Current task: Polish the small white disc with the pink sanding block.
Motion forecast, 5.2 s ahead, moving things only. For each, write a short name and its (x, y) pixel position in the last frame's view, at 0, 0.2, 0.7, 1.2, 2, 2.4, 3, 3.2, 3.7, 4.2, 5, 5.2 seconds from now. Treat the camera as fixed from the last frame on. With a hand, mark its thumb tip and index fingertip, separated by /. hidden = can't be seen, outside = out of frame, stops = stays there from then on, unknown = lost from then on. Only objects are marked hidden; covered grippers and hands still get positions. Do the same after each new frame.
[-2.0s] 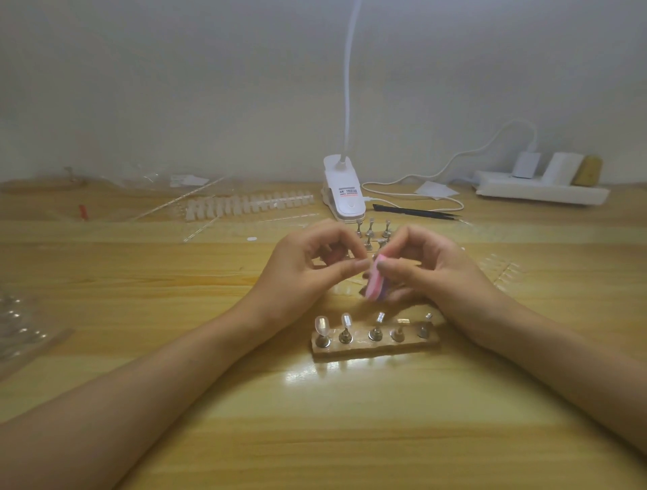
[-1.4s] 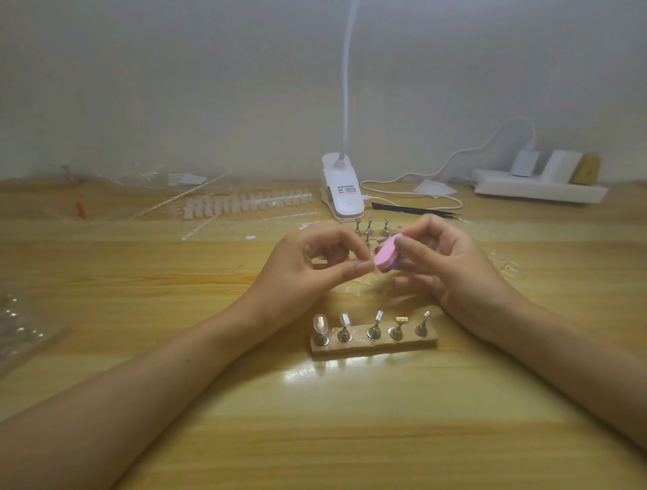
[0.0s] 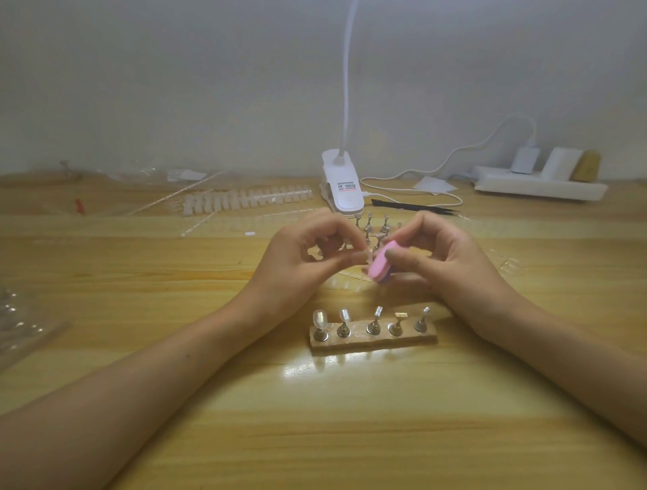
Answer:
pink sanding block: (383, 262) (393, 239) (403, 254) (433, 286) stops
clear nail tip: (370, 257) (370, 258) (369, 257) (369, 260) (403, 270) (382, 303) (373, 309) stops
left hand: (373, 256)/(365, 254) (372, 257)/(366, 255) (367, 252)/(362, 256) (374, 260)/(370, 264) (401, 337)/(393, 266) (385, 319)/(394, 264) (404, 320)/(385, 254) (402, 317)/(381, 252) (386, 318)/(381, 254) (388, 324)/(390, 239) (349, 290)/(358, 276) (358, 298)/(364, 278)
right hand: (386, 246)/(394, 245) (400, 229)/(403, 229) (402, 241)/(413, 239) (404, 272)/(399, 231) (391, 289)/(402, 270) (384, 314)/(389, 303) (377, 317)/(371, 304) (378, 320)/(373, 306) (405, 291)/(377, 293) (393, 340)/(373, 265) (404, 289)/(395, 270) (403, 280)/(393, 264)

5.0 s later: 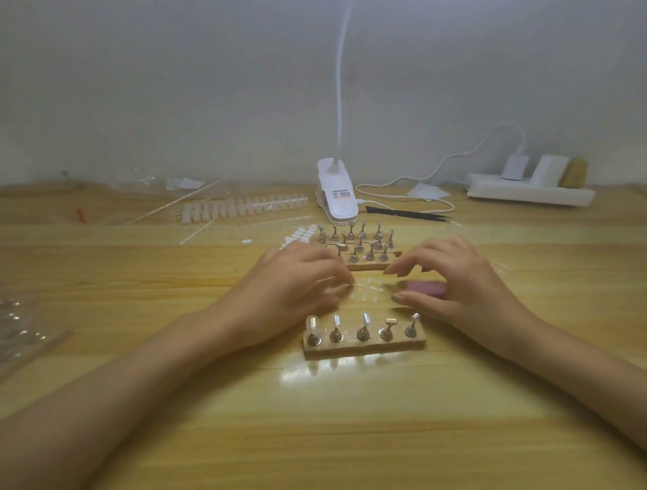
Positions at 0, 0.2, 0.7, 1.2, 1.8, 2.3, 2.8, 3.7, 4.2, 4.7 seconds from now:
pink sanding block: (427, 289) (427, 289) (427, 289) (427, 289) (427, 289) (423, 291) (373, 269) (356, 288) (363, 270) (373, 255)
clear nail tip: hidden hidden hidden (389, 269) (378, 277) (342, 246) (346, 246) (357, 260) stops
clear strip of nail tips: (368, 289) (368, 289) (362, 298) (360, 271) (349, 279) (338, 287) stops
left hand: (342, 296)/(352, 282) (351, 304)/(357, 284) (353, 307)/(362, 273) (342, 291)/(348, 264) (381, 282)/(368, 262) (342, 246)/(338, 245) (350, 245)/(343, 250) (358, 261)/(353, 262) stops
right hand: (395, 294)/(387, 276) (394, 286)/(385, 271) (378, 300)/(385, 295) (386, 271)/(400, 270) (378, 284)/(378, 278) (415, 304)/(412, 281) (373, 280)/(366, 265) (357, 280)/(370, 263) (363, 266)/(375, 253) (373, 262)/(383, 250)

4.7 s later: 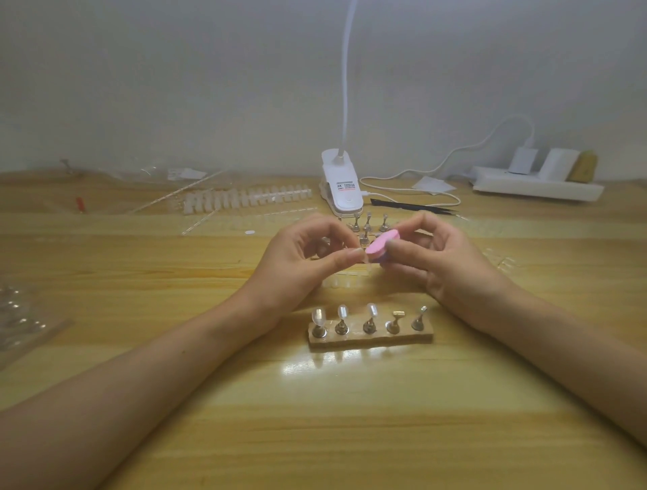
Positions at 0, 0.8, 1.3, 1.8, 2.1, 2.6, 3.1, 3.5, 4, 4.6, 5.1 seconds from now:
pink sanding block: (382, 245) (379, 257) (374, 264) (380, 252) (377, 260) (365, 279) (372, 268) (368, 276) (380, 259) (372, 271) (370, 278)
left hand: (366, 255)/(358, 256) (368, 260)/(362, 260) (366, 256)/(360, 257) (367, 258)/(362, 259) (368, 256)/(362, 258) (367, 256)/(360, 258) (366, 260)/(362, 262) (363, 257)/(358, 260) (372, 266)/(367, 265) (363, 257)/(360, 257) (365, 259)/(361, 260)
right hand: (380, 254)/(390, 241) (383, 259)/(389, 245) (373, 264)/(382, 250) (379, 261)/(387, 247) (378, 263)/(386, 249) (370, 274)/(378, 259) (374, 264)/(379, 254) (370, 269)/(376, 263) (382, 255)/(388, 250) (371, 267)/(379, 260) (373, 264)/(379, 256)

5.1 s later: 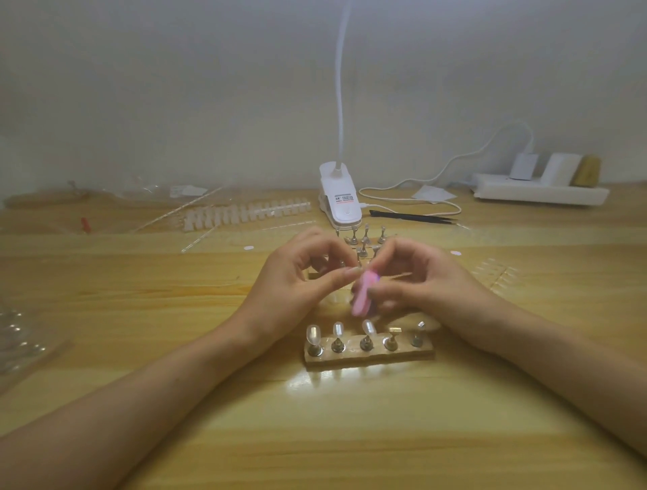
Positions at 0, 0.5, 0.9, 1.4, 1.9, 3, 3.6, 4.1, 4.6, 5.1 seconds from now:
pink sanding block: (365, 293) (372, 285) (371, 286) (374, 276) (375, 275) (377, 264) (370, 277) (377, 265) (409, 277) (428, 306)
clear nail tip: (362, 270) (364, 274) (364, 274) (367, 281) (364, 276) (362, 273) (359, 269) (361, 271) (361, 272) (382, 278)
left hand: (361, 274)/(356, 275) (364, 277)/(359, 278) (364, 280)/(358, 280) (366, 284)/(362, 284) (363, 278)/(359, 280) (361, 274)/(356, 276) (362, 271)/(357, 273) (362, 271)/(358, 272) (362, 269)/(356, 275) (388, 284)/(382, 286)
right hand: (368, 279)/(375, 270) (371, 273)/(376, 268) (371, 278)/(378, 272) (375, 267)/(379, 264) (374, 264)/(380, 264) (378, 262)/(383, 258) (375, 269)/(381, 260) (380, 257)/(387, 256) (409, 277)/(407, 264) (390, 295)/(377, 260)

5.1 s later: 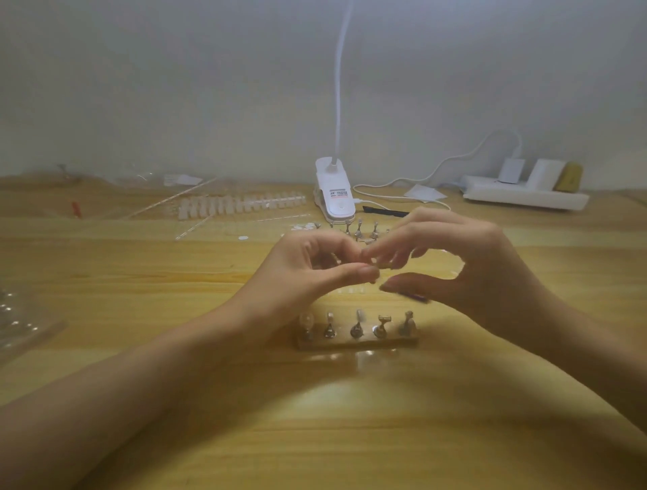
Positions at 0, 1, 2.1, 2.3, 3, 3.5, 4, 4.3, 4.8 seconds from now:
clear nail tip: (375, 268) (415, 308) (378, 312) stops
left hand: (381, 273)/(375, 276) (393, 330)/(406, 286) (415, 324)/(397, 237) (411, 322)/(396, 231) (397, 320)/(392, 221) (381, 268)/(384, 257) (357, 306)/(364, 280) (354, 296)/(363, 280) (347, 295)/(355, 284)
right hand: (381, 285)/(371, 250) (415, 315)/(410, 301) (379, 321)/(381, 309) (378, 320)/(379, 311) (393, 285)/(380, 297) (393, 279)/(386, 283) (392, 298)/(367, 288) (396, 302)/(367, 296) (398, 304)/(366, 306)

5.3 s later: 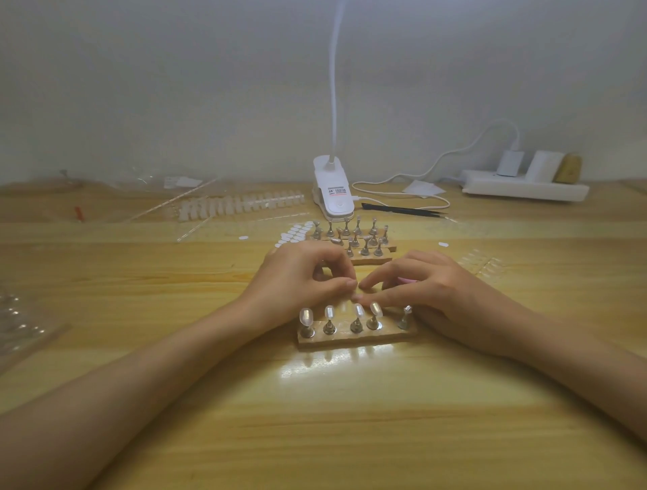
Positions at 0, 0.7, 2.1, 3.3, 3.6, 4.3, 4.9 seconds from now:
pink sanding block: (406, 281) hidden (396, 273) (362, 265) (370, 254) (360, 275) (368, 256)
clear nail tip: (356, 287) (353, 285) (347, 253) (352, 263) stops
clear strip of nail tips: (347, 299) (341, 295) (341, 280) stops
left hand: (356, 283)/(353, 284) (357, 278)/(346, 280) (348, 250)/(342, 255) (351, 262)/(348, 261) stops
right hand: (396, 297)/(362, 300) (393, 295)/(358, 293) (390, 279)/(399, 269) (364, 265)/(369, 253) (369, 262)/(375, 250) (364, 270)/(367, 257) (369, 263)/(374, 251)

